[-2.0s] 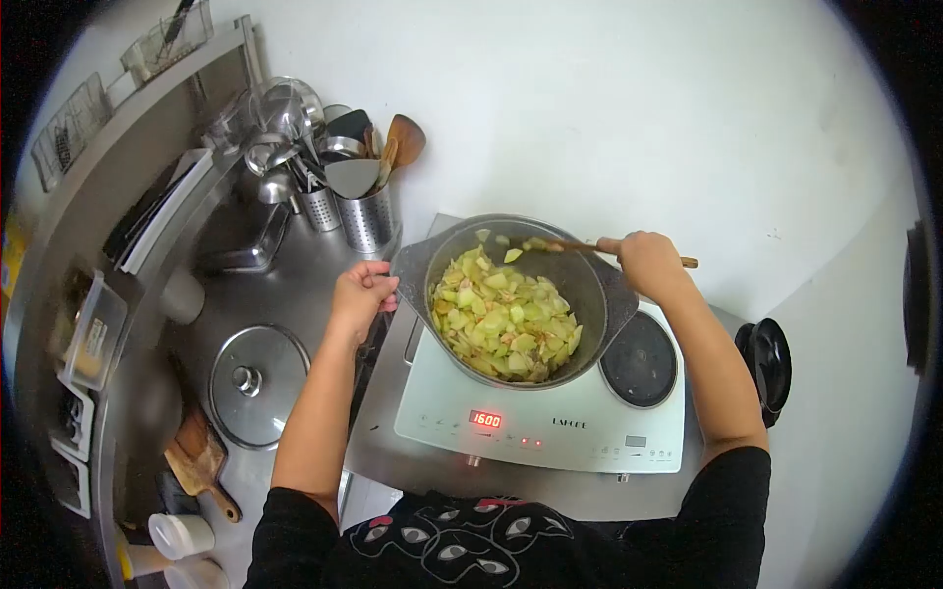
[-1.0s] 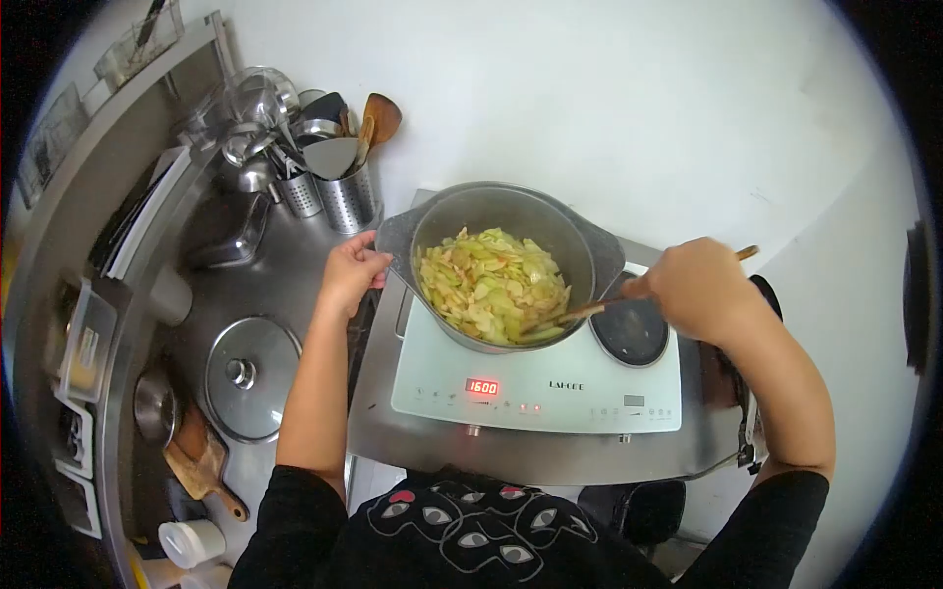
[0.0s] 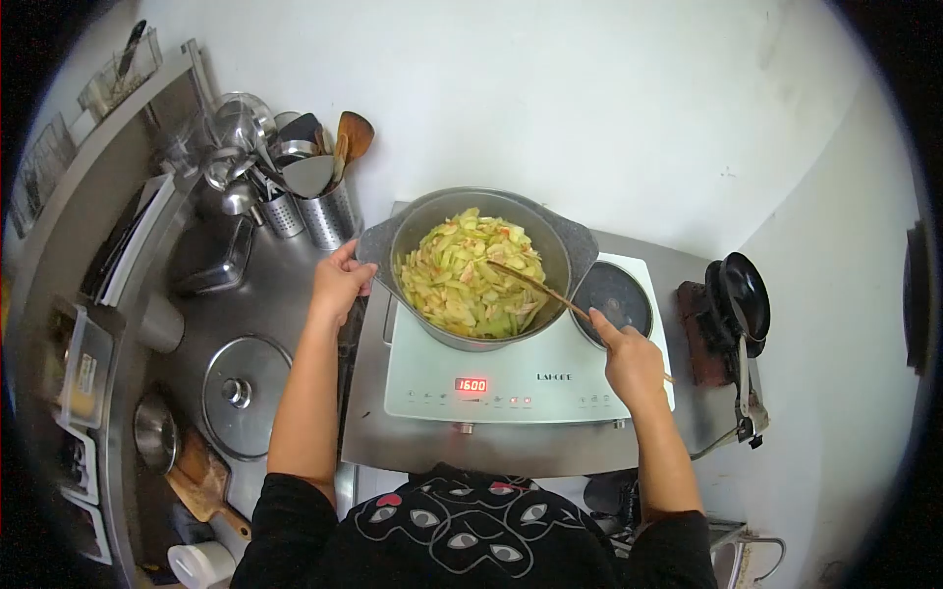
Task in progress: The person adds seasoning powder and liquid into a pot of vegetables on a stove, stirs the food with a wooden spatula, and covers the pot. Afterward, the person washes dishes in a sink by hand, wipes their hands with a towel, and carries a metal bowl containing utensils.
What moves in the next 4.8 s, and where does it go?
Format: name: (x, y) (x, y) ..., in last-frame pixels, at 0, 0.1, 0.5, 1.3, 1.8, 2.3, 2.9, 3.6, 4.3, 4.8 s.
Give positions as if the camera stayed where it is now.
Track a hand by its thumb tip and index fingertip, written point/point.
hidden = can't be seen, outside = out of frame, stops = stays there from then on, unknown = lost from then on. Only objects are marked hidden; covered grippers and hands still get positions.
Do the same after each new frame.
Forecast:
wooden spatula: (567, 303) (568, 295) (518, 236) (517, 227) (519, 236) (495, 259) (482, 260) (589, 256) (510, 227) (568, 247)
left hand: (376, 267)/(360, 241) (375, 268)/(358, 242) (377, 267)/(355, 244) (376, 267)/(353, 244) (374, 266)/(354, 246) (372, 269)/(354, 249) (373, 268)/(357, 248) (375, 272)/(341, 245) (374, 273)/(354, 248) (375, 272)/(354, 247)
right hand: (617, 346)/(597, 313) (620, 339)/(600, 303) (543, 255)/(531, 244) (559, 237)/(528, 221) (556, 230)/(540, 231) (522, 250)/(537, 258) (511, 252)/(516, 256) (615, 258)/(612, 254) (528, 230)/(523, 231) (600, 259)/(587, 255)

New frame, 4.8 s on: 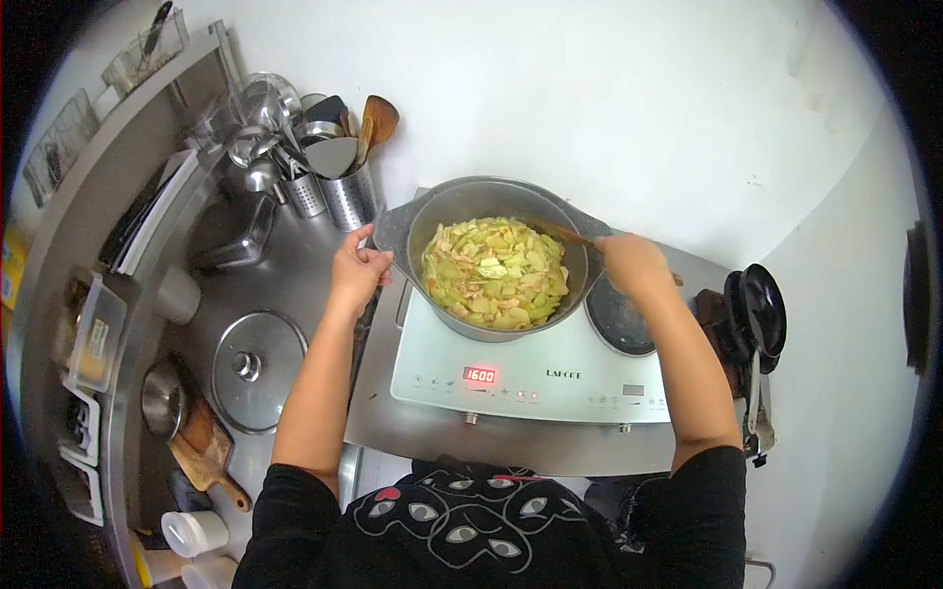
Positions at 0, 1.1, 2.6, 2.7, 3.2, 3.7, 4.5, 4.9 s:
wooden spatula: (586, 243) (602, 294) (653, 310) (654, 316) (646, 327) (636, 309) (343, 397) (297, 431)
glass pot lid: (258, 371) (254, 374) (479, 238) (490, 240) (494, 252) (501, 230) stops
left hand: (390, 255)/(372, 229) (261, 385)/(245, 368) (507, 215)/(518, 200) (515, 220)/(528, 207) (522, 238)/(533, 222) (322, 284)/(304, 255) outside (300, 581)/(292, 573)
right hand: (617, 257)/(605, 252) (616, 343)/(603, 309) (660, 365)/(665, 335) (661, 373)/(665, 345) (654, 378)/(659, 351) (648, 368)/(642, 337) (365, 476)/(349, 444) (312, 496)/(296, 471)

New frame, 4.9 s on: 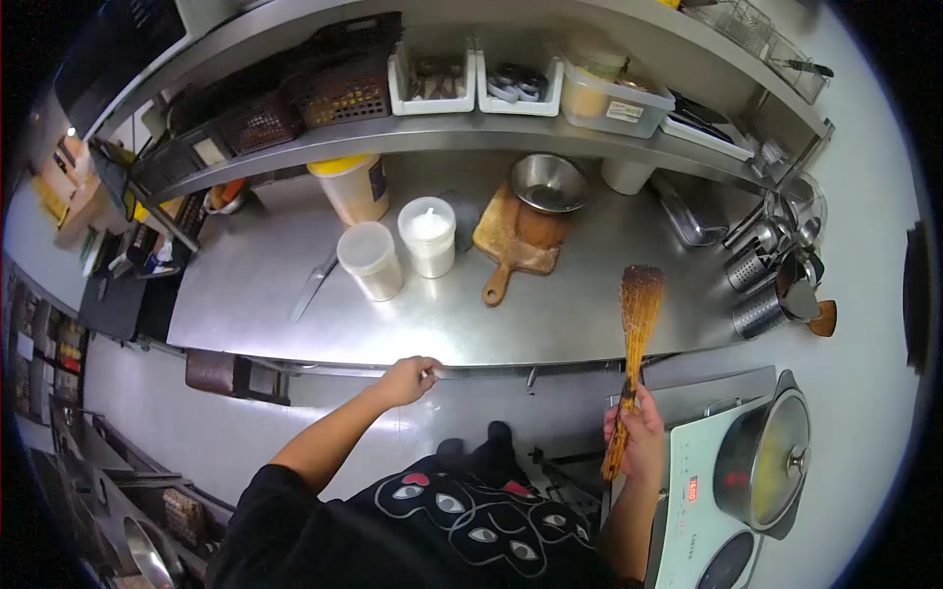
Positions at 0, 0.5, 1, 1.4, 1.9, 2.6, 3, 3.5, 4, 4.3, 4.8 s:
wooden spatula: (634, 361) (591, 289) (530, 275) (538, 270) hidden hidden hidden hidden hidden hidden hidden
wooden cutting board with handle: (519, 236) (517, 236) (507, 268) (511, 268) hidden hidden hidden hidden hidden hidden hidden
medium steel bowl: (548, 184) (548, 184) (548, 184) (549, 207) (388, 290) (155, 428) (137, 530) (160, 571) (161, 578) (154, 572) (137, 557)
left hand: (436, 379)/(439, 367) (509, 295)/(488, 274) (509, 330)/(488, 309) (393, 442)/(377, 429) (339, 567)/(330, 565) outside outside outside outside outside outside
right hand: (625, 408)/(632, 382) (608, 317)/(607, 298) (549, 279)/(556, 260) (580, 222)/(580, 218) (414, 281)/(416, 261) (149, 422)/(147, 415) (128, 527)/(126, 524) (151, 574)/(148, 570) (152, 578)/(148, 571) (144, 568)/(140, 562) (125, 547)/(123, 543)

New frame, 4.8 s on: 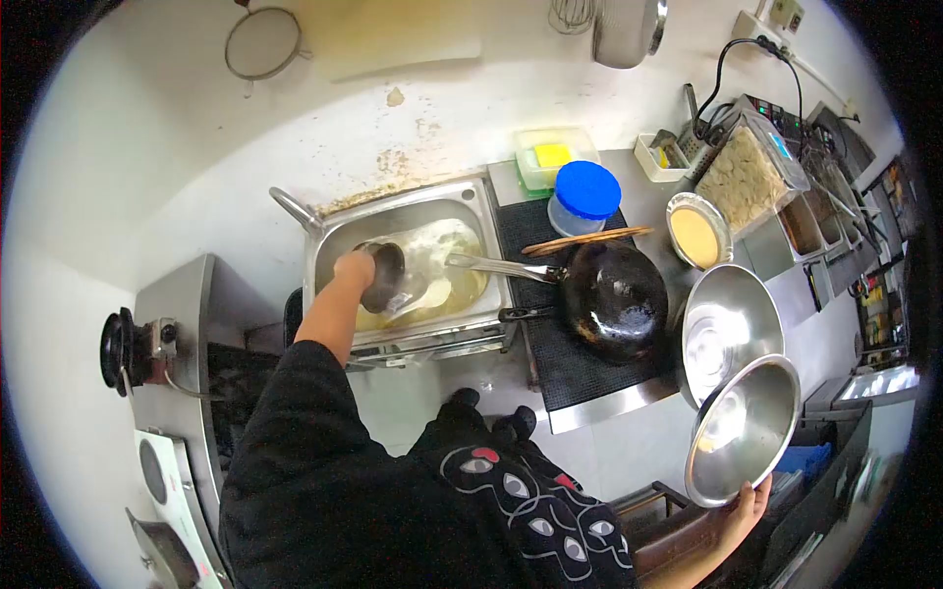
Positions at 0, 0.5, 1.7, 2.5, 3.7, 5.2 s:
medium steel bowl: (743, 430) (754, 407) (785, 409) (757, 366) (763, 350) (763, 350)
small steel saucepan: (379, 277) (357, 253) (735, 344) (740, 337) (724, 320) (724, 320)
white plastic ladle: (423, 300) (423, 300) (423, 300) (423, 300) (423, 300) (419, 212)
left hand: (365, 274)/(362, 272) (351, 279)/(348, 279) (719, 351)/(708, 356) (717, 352)/(707, 345) (359, 283)/(362, 282) (375, 236)/(379, 239)
right hand: (747, 483)/(759, 460) (760, 461)/(771, 439) (778, 459)/(780, 454) (750, 388)/(765, 385) (717, 431)/(734, 416) (723, 504)/(736, 491)

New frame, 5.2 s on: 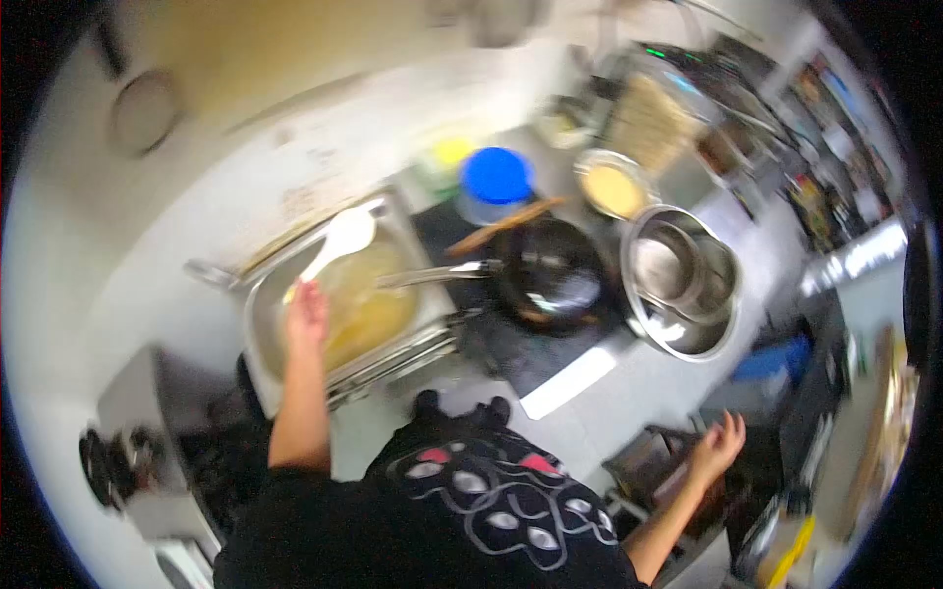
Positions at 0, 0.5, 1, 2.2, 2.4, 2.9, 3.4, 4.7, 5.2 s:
white plastic ladle: (336, 244) (654, 287) (672, 318) stops
metal spoon: hidden hidden hidden hidden hidden (313, 361) (279, 325) hidden (654, 311)
metal cutlery: hidden hidden hidden hidden hidden hidden hidden (364, 301) (317, 307)
left hand: (299, 282)/(304, 283) (657, 269)/(650, 269) (320, 296)/(320, 291) (353, 334)/(353, 333) (346, 344)/(346, 341) (316, 358)/(315, 354) (296, 321)/(291, 325) (362, 311)/(353, 300) (319, 305)/(315, 302)
right hand: (721, 430)/(729, 415) (722, 437)/(732, 426) (722, 448)/(732, 436) (693, 471)/(702, 456) (695, 480)/(703, 466) (693, 471)/(702, 456) (700, 462)/(709, 448) (699, 452)/(703, 439) (696, 476)/(701, 461)

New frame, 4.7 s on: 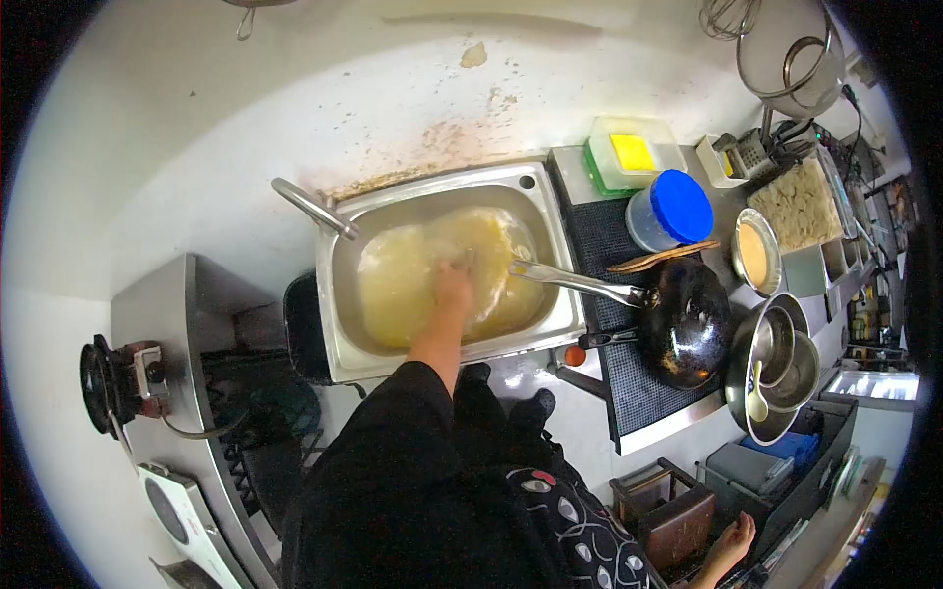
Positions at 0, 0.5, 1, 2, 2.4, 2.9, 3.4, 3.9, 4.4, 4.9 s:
metal cutlery: (467, 268) (417, 264) (468, 239) (773, 376) stops
left hand: (466, 282)/(457, 266) (423, 265)/(417, 259) (462, 249)/(469, 235) (568, 261)/(568, 237) (484, 265)/(458, 253) (451, 321)/(459, 318) (362, 225)/(345, 204) (342, 204)/(336, 191) (352, 230)/(355, 223) (388, 232)/(392, 235)
right hand: (737, 526)/(744, 517) (726, 545)/(735, 534) (727, 531)/(737, 521) (711, 539)/(722, 526) (715, 523)/(734, 510) (712, 513)/(720, 501) (720, 454)/(727, 438) (544, 351)/(539, 337) (346, 234)/(335, 243) (384, 260)/(387, 258)

